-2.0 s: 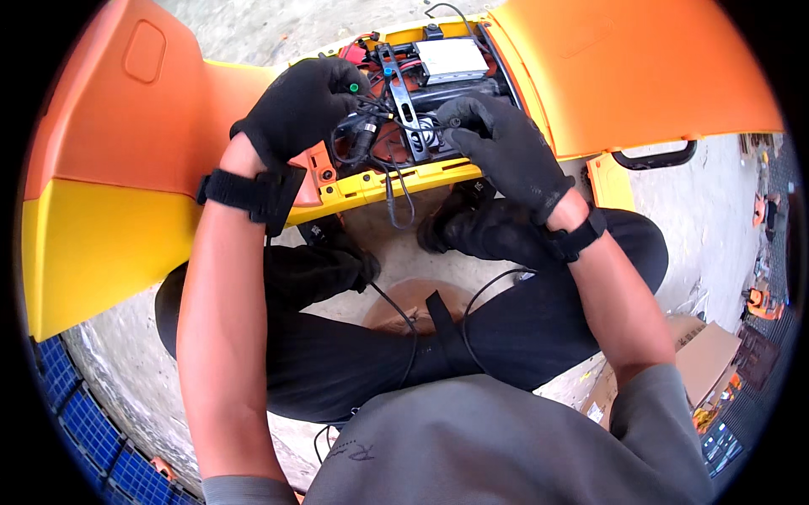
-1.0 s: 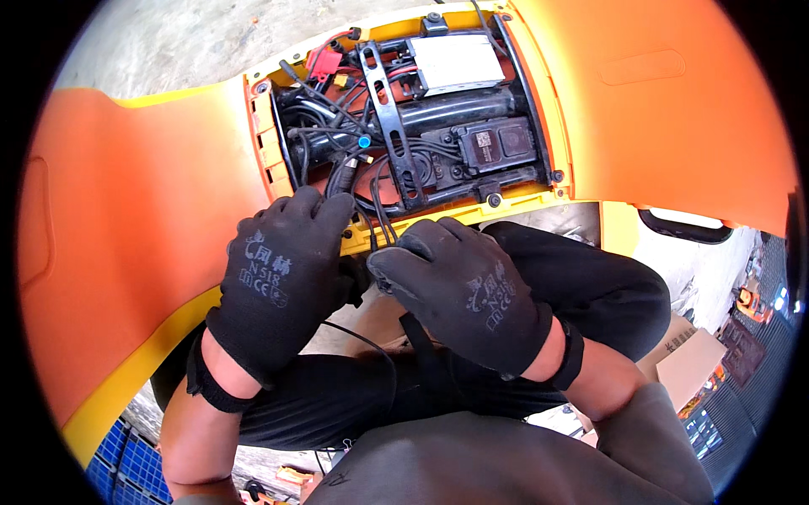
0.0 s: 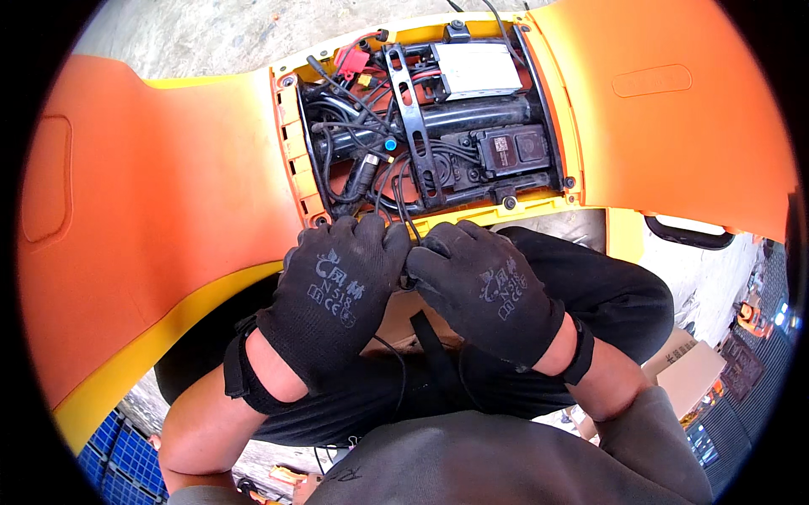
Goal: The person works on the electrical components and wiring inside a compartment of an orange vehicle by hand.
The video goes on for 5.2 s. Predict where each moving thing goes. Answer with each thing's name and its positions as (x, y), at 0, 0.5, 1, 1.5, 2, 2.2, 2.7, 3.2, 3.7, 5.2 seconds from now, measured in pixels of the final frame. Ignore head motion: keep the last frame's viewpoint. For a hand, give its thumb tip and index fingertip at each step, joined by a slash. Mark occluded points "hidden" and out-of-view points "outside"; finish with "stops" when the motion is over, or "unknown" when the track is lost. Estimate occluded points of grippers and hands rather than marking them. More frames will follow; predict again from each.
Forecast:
black cable socket connector: (408, 280) (405, 279) (408, 280) (412, 277) (418, 253) (418, 252) (425, 241) (446, 196) (437, 206) (396, 261)
left hand: (378, 270)/(386, 243) (376, 268)/(382, 248) (376, 270)/(378, 253) (378, 282)/(375, 252) (374, 278)/(379, 243) (371, 271)/(371, 256) (360, 261)/(364, 248) (363, 263)/(362, 235) (326, 185)/(325, 168) (360, 104)/(348, 101)
right hand: (433, 284)/(418, 262) (432, 284)/(416, 263) (431, 283)/(420, 263) (432, 281)/(421, 260) (434, 260)/(423, 229) (434, 260)/(420, 228) (440, 249)/(429, 219) (451, 211)/(438, 187) (443, 219)/(432, 193) (412, 268)/(394, 240)

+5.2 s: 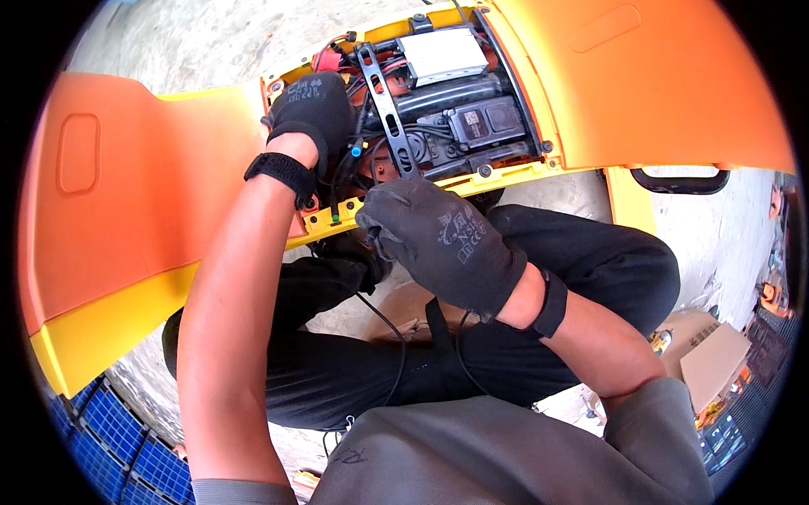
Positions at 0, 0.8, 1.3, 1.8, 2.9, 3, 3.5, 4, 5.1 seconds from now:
black cable socket connector: (374, 231) (425, 127) (440, 103) (420, 116) (405, 137) (404, 137) (376, 202) (375, 213) (366, 140)
blue-tipped cable connector: (356, 150) (356, 150) (356, 150) (356, 150) (356, 150) (356, 150) (363, 188) (349, 187) (349, 187)
left hand: (343, 101)/(334, 100) (334, 100)/(344, 91) (338, 95)/(349, 89) (359, 95)/(369, 101) (353, 120)/(369, 102) (353, 122)/(369, 99) (358, 100)/(373, 98) (351, 79)/(364, 92) (358, 88)/(361, 95)
right hand: (391, 238)/(370, 211) (428, 139)/(418, 123) (434, 125)/(424, 110) (421, 138)/(410, 123) (409, 153)/(401, 133) (410, 153)/(399, 129) (385, 204)/(379, 183) (393, 214)/(368, 193) (363, 161)/(365, 149)

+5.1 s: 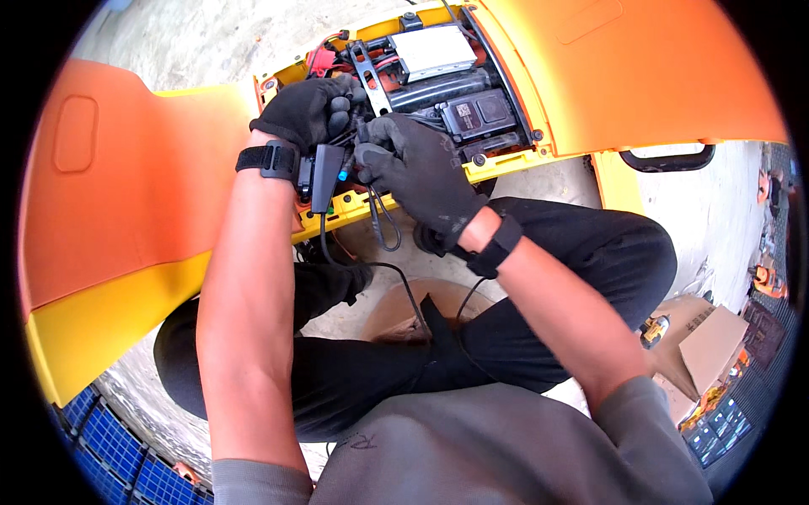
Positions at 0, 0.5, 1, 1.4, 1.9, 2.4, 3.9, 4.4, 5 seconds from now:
black cable socket connector: (363, 133) (417, 82) (371, 97) (368, 110) (374, 111) (370, 102) stops
black cable plug connector: hidden (342, 85) (357, 88) (356, 91) (358, 89) (360, 90) stops
left hand: (351, 84)/(354, 92) (337, 70)/(352, 80) (340, 72)/(356, 82) (346, 75)/(361, 84) (348, 71)/(361, 84) (352, 74)/(361, 88) (353, 76)/(363, 87) (352, 75)/(362, 88) (357, 83)/(369, 92)
right hand: (360, 153)/(361, 142) (415, 95)/(399, 93) (378, 114)/(369, 120) (378, 131)/(369, 118) (385, 131)/(375, 116) (377, 117)/(377, 132) (372, 111)/(373, 131) stops

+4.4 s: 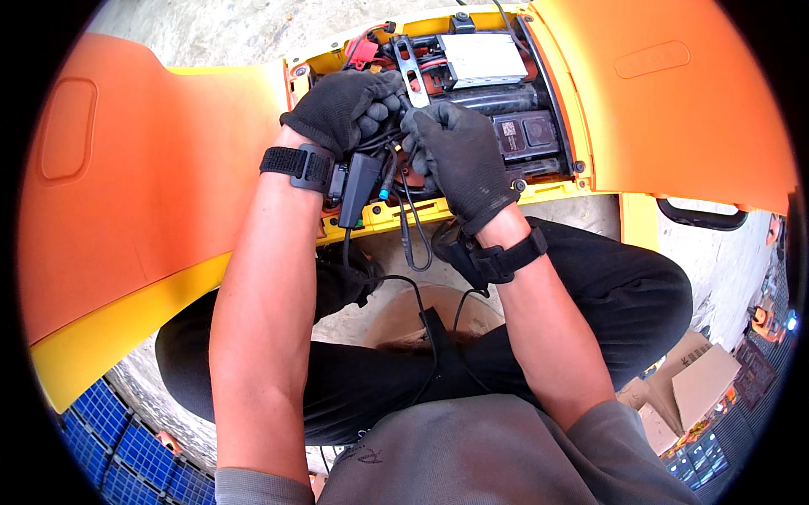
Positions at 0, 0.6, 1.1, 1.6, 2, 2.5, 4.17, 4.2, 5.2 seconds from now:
black cable socket connector: (407, 105) (408, 105) (406, 104) (407, 104) (406, 104) (407, 106) (427, 113) (426, 113) (421, 100)
left hand: (391, 72)/(401, 88) (397, 82)/(408, 93) (394, 85)/(404, 95) (392, 84)/(405, 89) (392, 86)/(406, 84) (392, 102)/(407, 93) (392, 104)/(405, 95) stops
right hand: (411, 119)/(410, 137) (415, 115)/(410, 134) (413, 116)/(410, 137) (413, 115)/(408, 138) (408, 119)/(406, 139) (409, 116)/(413, 140) (427, 120)/(414, 108) (427, 120)/(414, 108) (430, 111)/(424, 110)

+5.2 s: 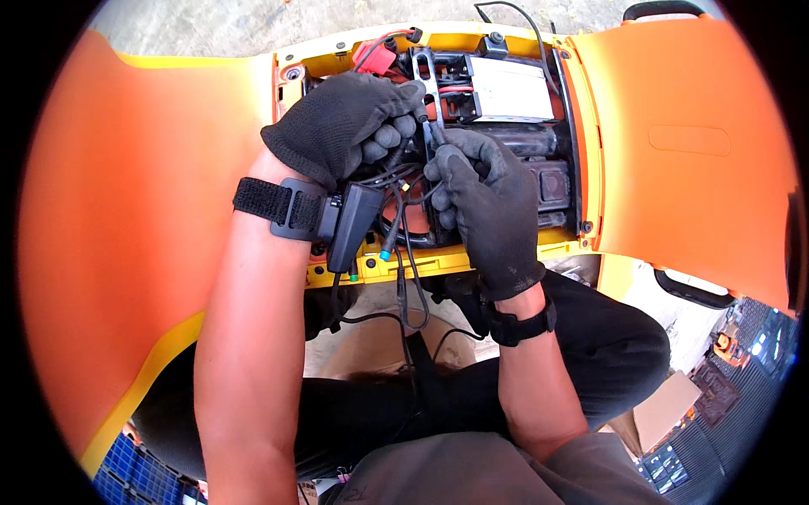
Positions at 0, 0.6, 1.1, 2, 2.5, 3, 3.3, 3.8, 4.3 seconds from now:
left hand: (395, 133)/(415, 98) (410, 115)/(416, 107) (399, 132)/(422, 108) (394, 134)/(425, 107) (402, 143)/(428, 112) (405, 137)/(427, 103) (409, 140)/(428, 106) (404, 142)/(427, 105) (413, 136)/(427, 102)
right hand: (448, 151)/(437, 145) (447, 149)/(437, 141) (450, 153)/(439, 156) (440, 151)/(434, 165) (438, 147)/(428, 165) (432, 138)/(419, 154) (433, 139)/(425, 153) (432, 137)/(429, 157) (436, 142)/(440, 157)

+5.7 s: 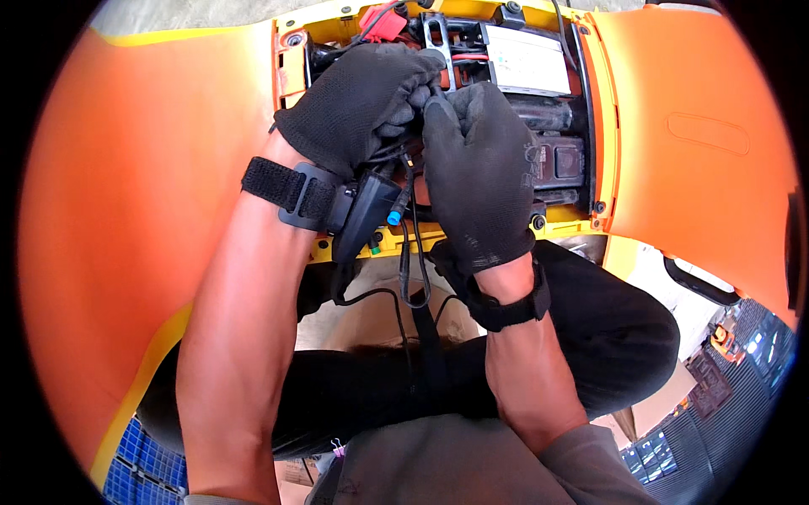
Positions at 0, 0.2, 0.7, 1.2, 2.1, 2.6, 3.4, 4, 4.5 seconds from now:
black cable socket connector: (437, 93) (437, 95) (435, 90) (474, 116) (467, 132) (465, 134) (459, 114) (448, 95) (446, 93)
left hand: (431, 103)/(437, 74) (436, 105)/(437, 71) (426, 106)/(435, 69) (423, 106)/(428, 70) (430, 107)/(436, 64) (429, 108)/(440, 59) stops
right hand: (431, 114)/(447, 117) (432, 109)/(449, 131) (438, 106)/(444, 123) (464, 137)/(452, 112) (458, 144)/(446, 117) (456, 144)/(443, 116) (455, 135)/(449, 110) (456, 119)/(451, 118) (456, 115)/(450, 117)

